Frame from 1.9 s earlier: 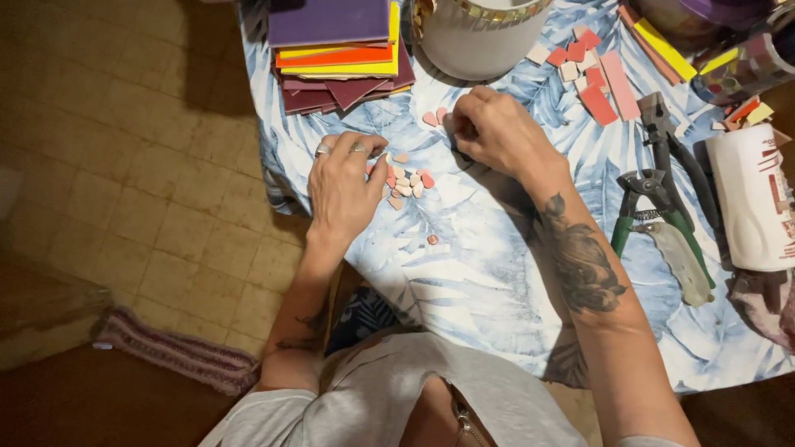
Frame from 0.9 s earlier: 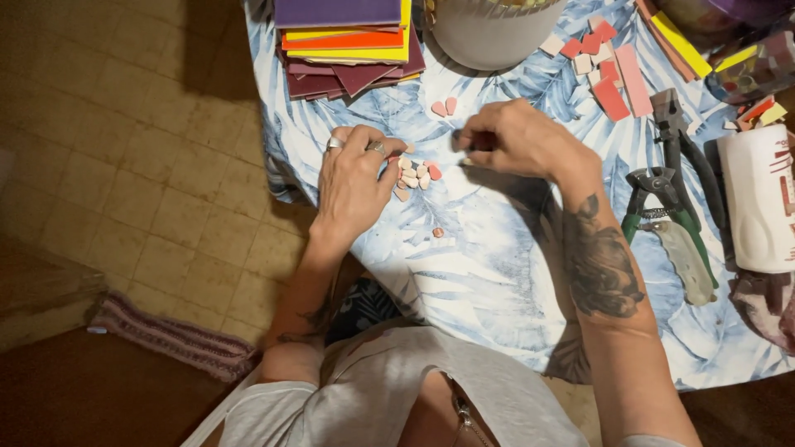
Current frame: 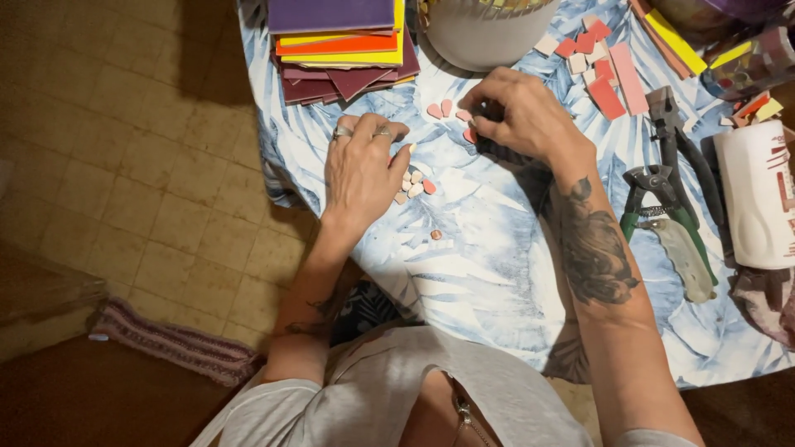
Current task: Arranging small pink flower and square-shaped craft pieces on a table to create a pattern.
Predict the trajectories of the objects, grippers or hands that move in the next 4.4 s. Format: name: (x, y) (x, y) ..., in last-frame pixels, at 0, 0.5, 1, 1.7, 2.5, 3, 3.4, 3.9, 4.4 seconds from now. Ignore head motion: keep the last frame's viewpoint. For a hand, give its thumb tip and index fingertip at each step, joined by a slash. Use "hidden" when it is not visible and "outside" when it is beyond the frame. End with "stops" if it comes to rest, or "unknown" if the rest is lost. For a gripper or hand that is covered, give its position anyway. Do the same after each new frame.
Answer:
coral red petal tile: hidden hidden hidden (413, 128) (455, 175) hidden hidden hidden (457, 178)
left hand: (407, 146)/(402, 131) (391, 151)/(385, 137) (386, 151)/(388, 134) (403, 129)/(413, 117) (387, 176)/(393, 163) (411, 201)/(400, 181) (416, 199)/(408, 177) (424, 184)/(419, 181) (408, 135)/(420, 119)
right hand: (470, 118)/(468, 107) (465, 116)/(463, 107) (464, 114)/(454, 105) (433, 150)/(423, 123) (456, 197)/(452, 181) (420, 178)/(422, 174) (428, 192)/(434, 182) (457, 181)/(467, 172) (458, 158)/(466, 142)

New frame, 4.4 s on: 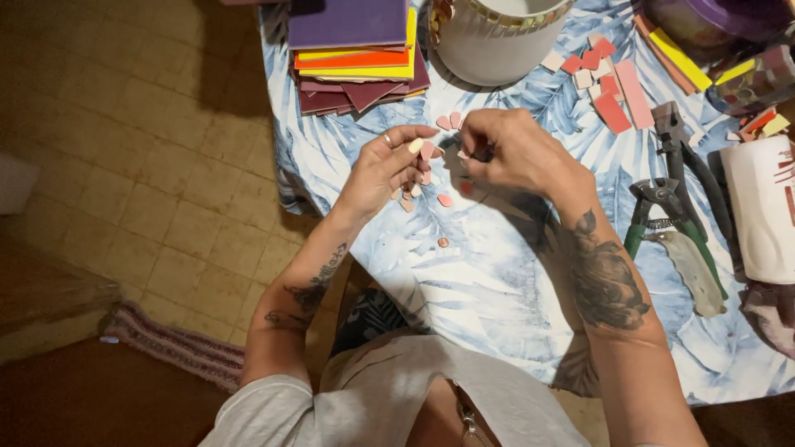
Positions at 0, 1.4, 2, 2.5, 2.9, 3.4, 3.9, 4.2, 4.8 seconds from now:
pink petal tile: (427, 150) (435, 141) (436, 135) stops
pink petal tile: hidden hidden hidden hidden hidden hidden (424, 177) (425, 176) (445, 146)
left hand: (419, 146)/(430, 131) (430, 152)/(424, 138) (434, 141)/(424, 133) (433, 141)/(423, 132) (436, 140)/(426, 131) (436, 140)/(426, 129) (415, 140)/(403, 121) (384, 175)/(385, 163) (424, 185)/(410, 166)
right hand: (466, 168)/(474, 153) (478, 151)/(479, 138) (470, 144)/(481, 135) (465, 144)/(480, 135) (467, 143)/(481, 135) (465, 141)/(481, 134) (479, 139)/(481, 132) (434, 181)/(427, 163) (447, 148)/(460, 142)

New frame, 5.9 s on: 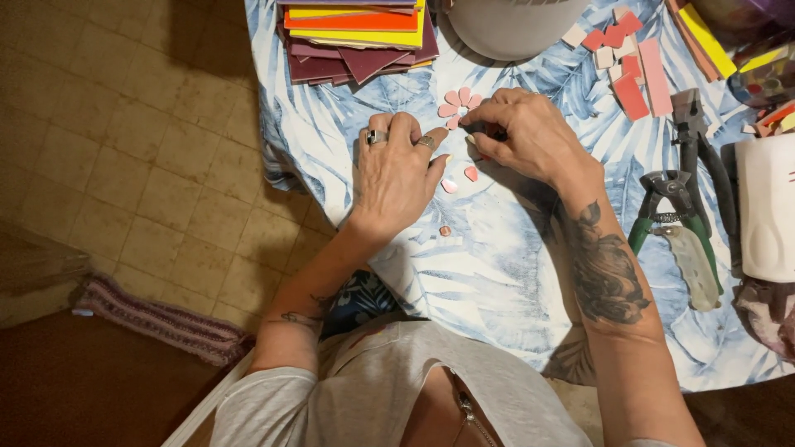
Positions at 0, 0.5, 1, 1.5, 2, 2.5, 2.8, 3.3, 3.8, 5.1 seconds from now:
pink petal tile: hidden (418, 171) (420, 171) (445, 156) (470, 141) (465, 129) stops
pink petal tile: hidden (409, 151) (409, 151) (412, 161) (410, 161) (416, 159) (418, 159) (440, 160) (490, 131) (487, 110)
left hand: (443, 157)/(442, 138) (374, 137)/(371, 111) (387, 169)/(389, 149) (414, 168)/(408, 154) (410, 169)/(401, 157) (414, 169)/(409, 161) (416, 168)/(411, 159) (440, 166)/(434, 150) (442, 162)/(443, 149) (404, 116)/(422, 106)
right hand: (476, 136)/(469, 122) (466, 140)/(459, 126) (423, 180)/(433, 165) (493, 140)/(498, 126) (472, 156)/(488, 142) (458, 139)/(479, 133) (458, 137)/(476, 131) (452, 149)/(438, 149) (484, 142)/(494, 127) (488, 117)/(492, 110)

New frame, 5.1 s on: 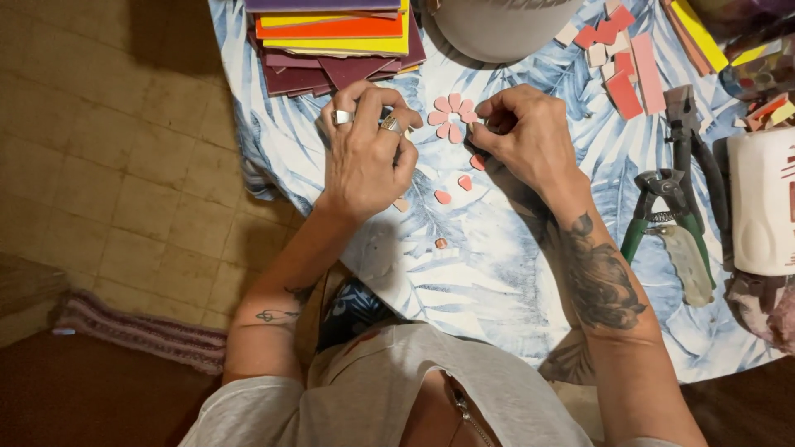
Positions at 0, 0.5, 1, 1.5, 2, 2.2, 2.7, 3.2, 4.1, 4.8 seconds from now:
pink petal tile: (481, 122) (488, 128) (474, 136) (469, 131) stops
small round white tile: hidden hidden hidden hidden hidden hidden hidden hidden (423, 188) (457, 117)
left hand: (395, 137)/(414, 126) (396, 138)/(412, 126) (397, 139)/(412, 130) (396, 139)/(409, 132) (396, 139)/(409, 131) (397, 140)/(410, 131) (337, 129)/(344, 102) (338, 194)/(351, 187) (376, 200)/(391, 194) (373, 199)/(386, 193)
right hand: (481, 129)/(485, 121) (482, 137)/(489, 120) (485, 151)/(492, 138) (483, 145)/(488, 136) (482, 139)/(484, 140) (482, 139)/(484, 142) (493, 129)/(491, 132) (400, 195)/(404, 185) (436, 193)/(446, 179) (459, 121)/(468, 113)

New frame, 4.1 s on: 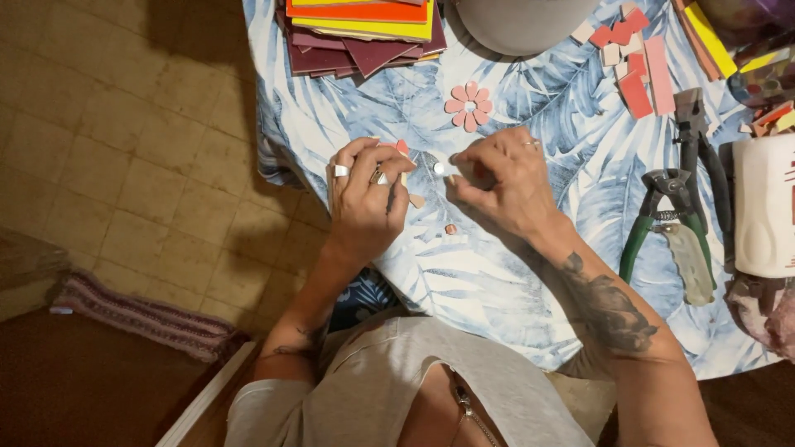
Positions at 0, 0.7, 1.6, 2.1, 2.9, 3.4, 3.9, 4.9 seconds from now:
small round white tile: (440, 169) (475, 103) (468, 103) (468, 104) (473, 108) (473, 108) hidden hidden
coral red petal tile: (491, 150) (491, 150) (491, 150) (491, 150) (490, 151) (453, 135) (412, 118) (412, 112)
coral red petal tile: (456, 183) (456, 183) (456, 183) (456, 183) (456, 183) (443, 172) (391, 116) (399, 115)
left hand: (395, 175)/(411, 170) (391, 175)/(405, 169) (391, 176)/(405, 168) (391, 178)/(405, 169) (399, 190)/(411, 176) (440, 174)/(444, 171) (394, 119)/(389, 100) (391, 125)/(391, 107)
right hand: (452, 175)/(462, 161) (477, 107)/(487, 100) (483, 105)/(481, 103) (480, 104)/(478, 101) (495, 154)/(496, 143) (491, 153)/(488, 145) (412, 118)/(412, 108) (420, 122)/(423, 103)

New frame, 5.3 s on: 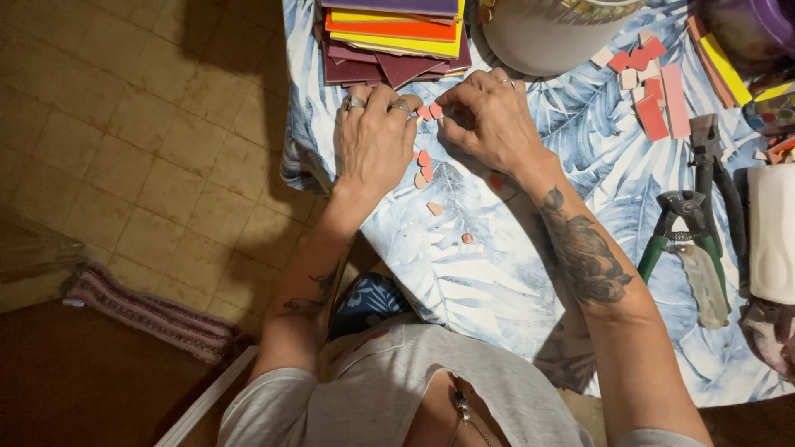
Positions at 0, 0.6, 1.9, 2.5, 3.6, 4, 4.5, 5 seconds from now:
coral red petal tile: (412, 154) (412, 156) (411, 140) (416, 130) (420, 122) stops
coral red petal tile: (424, 158) (423, 157) (433, 153) (446, 123) (446, 113) stops
left hand: (413, 116)/(418, 105) (397, 153)/(399, 133) (405, 150)/(403, 136) (415, 140)/(405, 120) (417, 125)/(406, 116) (418, 126)/(405, 116) (417, 130)/(411, 111) (416, 131)/(413, 107)
right hand: (442, 120)/(443, 103) (432, 165)/(444, 149) (431, 158)/(449, 150) (457, 133)/(461, 106) (455, 119)/(456, 103) stops

